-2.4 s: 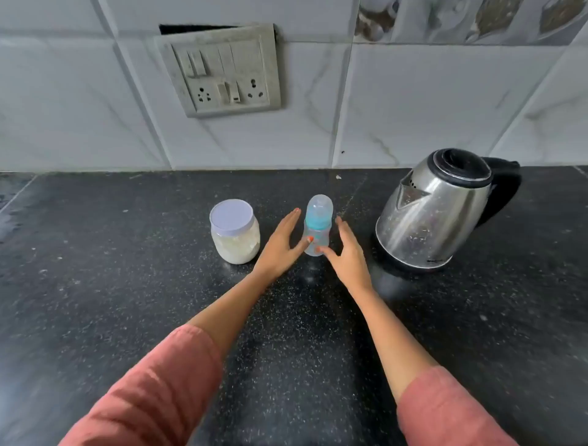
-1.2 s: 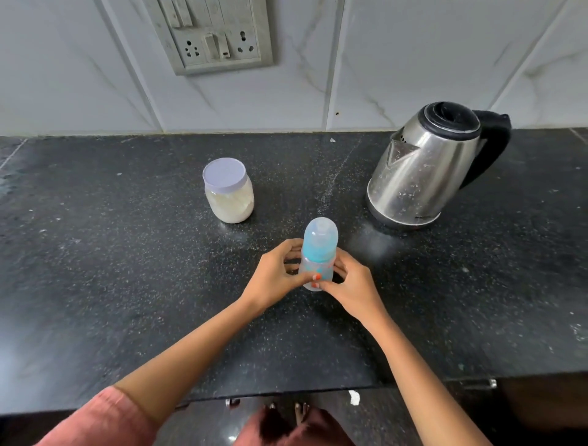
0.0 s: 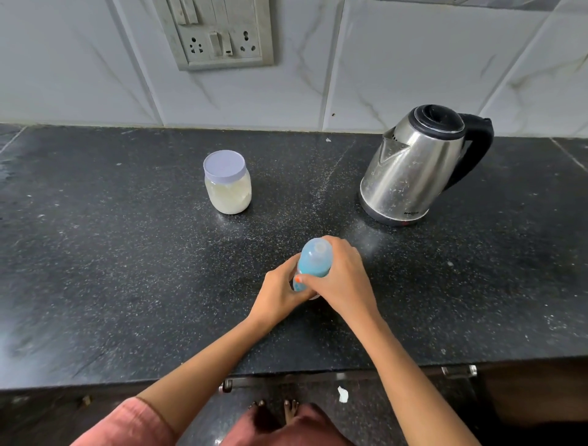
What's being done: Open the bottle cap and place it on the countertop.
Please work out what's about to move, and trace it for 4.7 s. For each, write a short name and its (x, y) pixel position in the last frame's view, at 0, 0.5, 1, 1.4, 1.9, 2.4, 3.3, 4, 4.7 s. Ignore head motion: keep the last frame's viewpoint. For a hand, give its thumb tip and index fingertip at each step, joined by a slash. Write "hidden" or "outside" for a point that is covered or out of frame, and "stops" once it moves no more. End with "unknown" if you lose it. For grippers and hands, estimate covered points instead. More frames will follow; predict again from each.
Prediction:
blue and clear bottle cap: (315, 257) (316, 257) (315, 259) (315, 258) (316, 258) (316, 257) (316, 258) (382, 239) (380, 258)
right hand: (299, 275)/(318, 236) (305, 277)/(311, 243) (303, 284)/(316, 235) (313, 282)/(314, 233) (312, 280)/(314, 236) (311, 277)/(318, 239) (300, 278)/(314, 235) (364, 254)/(385, 223) (368, 272)/(393, 234)

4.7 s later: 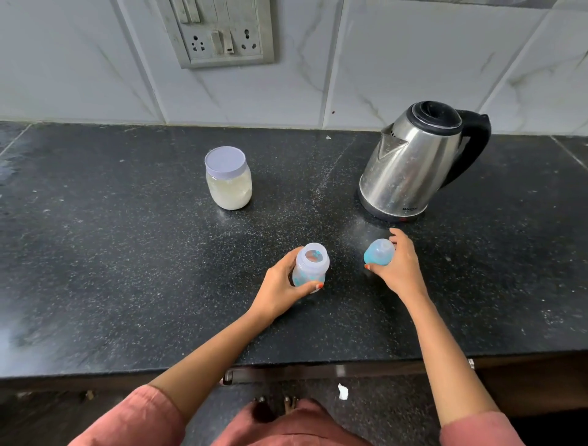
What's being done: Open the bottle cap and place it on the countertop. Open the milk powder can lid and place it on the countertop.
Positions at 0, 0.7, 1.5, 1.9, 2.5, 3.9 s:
clear milk powder jar: (230, 185) (230, 185) (230, 187) (232, 210) (221, 268) (211, 276)
lavender jar lid: (225, 161) (225, 161) (224, 161) (226, 183) (212, 247) (205, 256)
left hand: (319, 286)/(310, 248) (233, 221)/(217, 200) (235, 202)/(213, 165) (236, 229)/(216, 184) (227, 294)/(205, 241) (236, 287)/(217, 240)
right hand: (366, 267)/(391, 229) (267, 195)/(270, 176) (235, 198)/(239, 162) (238, 223)/(242, 178) (224, 289)/(231, 230) (203, 277)/(195, 231)

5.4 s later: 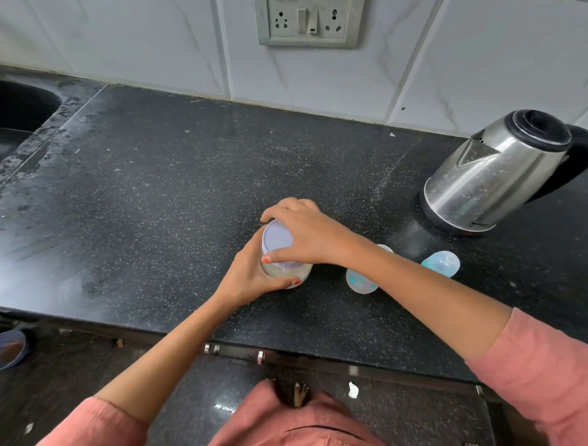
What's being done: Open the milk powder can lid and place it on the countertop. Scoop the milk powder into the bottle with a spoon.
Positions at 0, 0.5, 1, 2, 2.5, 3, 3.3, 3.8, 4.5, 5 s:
clear milk powder jar: (287, 263) (284, 262) (288, 259) (287, 250) (288, 251) stops
lavender jar lid: (285, 240) (283, 245) (286, 235) (300, 210) stops
right hand: (263, 261)/(258, 217) (282, 277)/(248, 238) (289, 258)/(257, 223) (293, 226)/(286, 193) (306, 201)/(300, 198) (280, 253)/(287, 246) (292, 244)/(288, 233) (298, 225)/(287, 224) (301, 217)/(286, 217) (296, 233)/(281, 233)

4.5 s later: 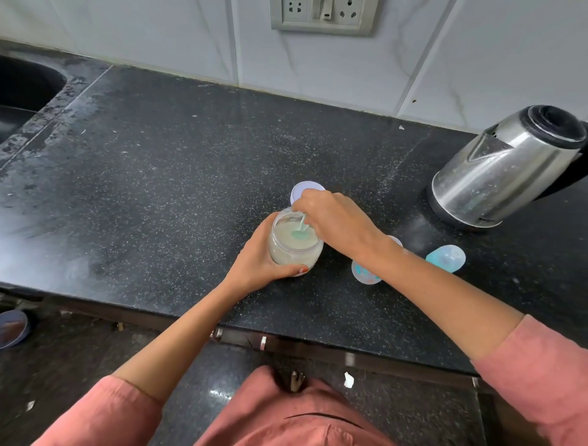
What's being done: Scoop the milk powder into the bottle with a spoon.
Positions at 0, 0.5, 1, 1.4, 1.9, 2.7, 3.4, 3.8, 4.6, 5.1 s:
small light blue spoon: (301, 226) (304, 237) (300, 234) hidden hidden hidden hidden hidden (304, 236) (301, 241)
right hand: (312, 205)/(296, 204) (306, 221)/(290, 220) (311, 211)/(300, 215) (314, 226)/(306, 232) (305, 237)/(303, 237) (309, 234)/(305, 239) (296, 243)/(296, 240) (296, 241)/(294, 239) (306, 223)/(307, 221) (300, 239)/(299, 238)

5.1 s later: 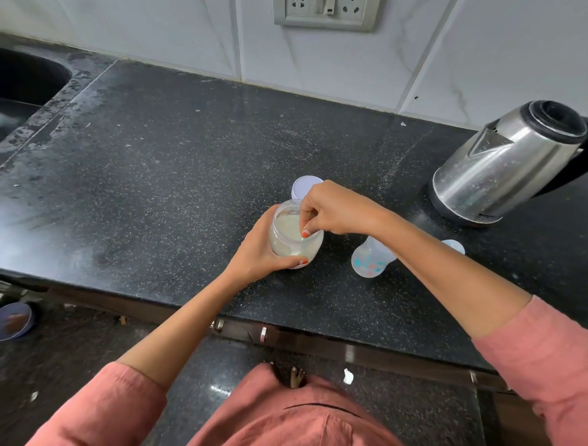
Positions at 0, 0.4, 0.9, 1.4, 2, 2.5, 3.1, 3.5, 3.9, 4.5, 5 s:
clear baby bottle: (374, 256) (374, 256) (374, 256) (374, 256) (374, 256) (374, 256) (370, 258) (343, 276) (300, 269) (268, 232) (269, 226)
small light blue spoon: (301, 232) (299, 236) (308, 222) (315, 222) (326, 211) (322, 210) (318, 208) (321, 210) (316, 214) (319, 190) (307, 191)
left hand: (308, 258)/(296, 203) (309, 259)/(297, 205) (307, 261)/(297, 207) (307, 262)/(275, 202) (330, 262)/(325, 248) (380, 274)/(363, 231) (378, 274)/(372, 240) (355, 298)/(347, 259) (319, 294)/(298, 250) (285, 247)/(265, 212) (286, 237)/(267, 207)
right hand: (300, 231)/(299, 229) (297, 228)/(297, 226) (326, 212)/(325, 212) (334, 213)/(333, 212) (345, 202)/(344, 201) (343, 200)/(342, 199) (338, 197)/(337, 198) (341, 200)/(340, 200) (334, 205)/(336, 205) (344, 183)/(341, 184) (331, 183)/(330, 182)

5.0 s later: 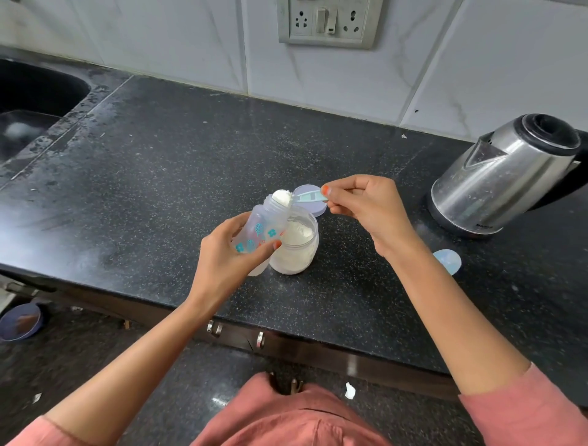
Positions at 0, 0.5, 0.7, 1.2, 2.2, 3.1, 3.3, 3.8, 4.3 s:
clear baby bottle: (264, 230) (266, 231) (265, 231) (268, 231) (269, 232) (266, 241) (264, 244) (262, 246) (273, 251)
small light blue spoon: (300, 197) (295, 199) (293, 200) (296, 200) (302, 197) (310, 216) (297, 225) (293, 232) hidden
left hand: (280, 241)/(263, 212) (283, 239)/(274, 215) (283, 239)/(275, 216) (285, 238)/(277, 215) (286, 240)/(276, 213) (283, 251)/(269, 221) (280, 255)/(266, 225) (281, 260)/(265, 228) (288, 271)/(279, 232)
right hand: (323, 190)/(322, 188) (317, 196)/(314, 193) (314, 203)/(315, 204) (318, 206)/(319, 206) (328, 206)/(327, 205) (328, 209)/(327, 207) (308, 219)/(305, 219) (295, 235)/(297, 236) (313, 224)/(308, 219)

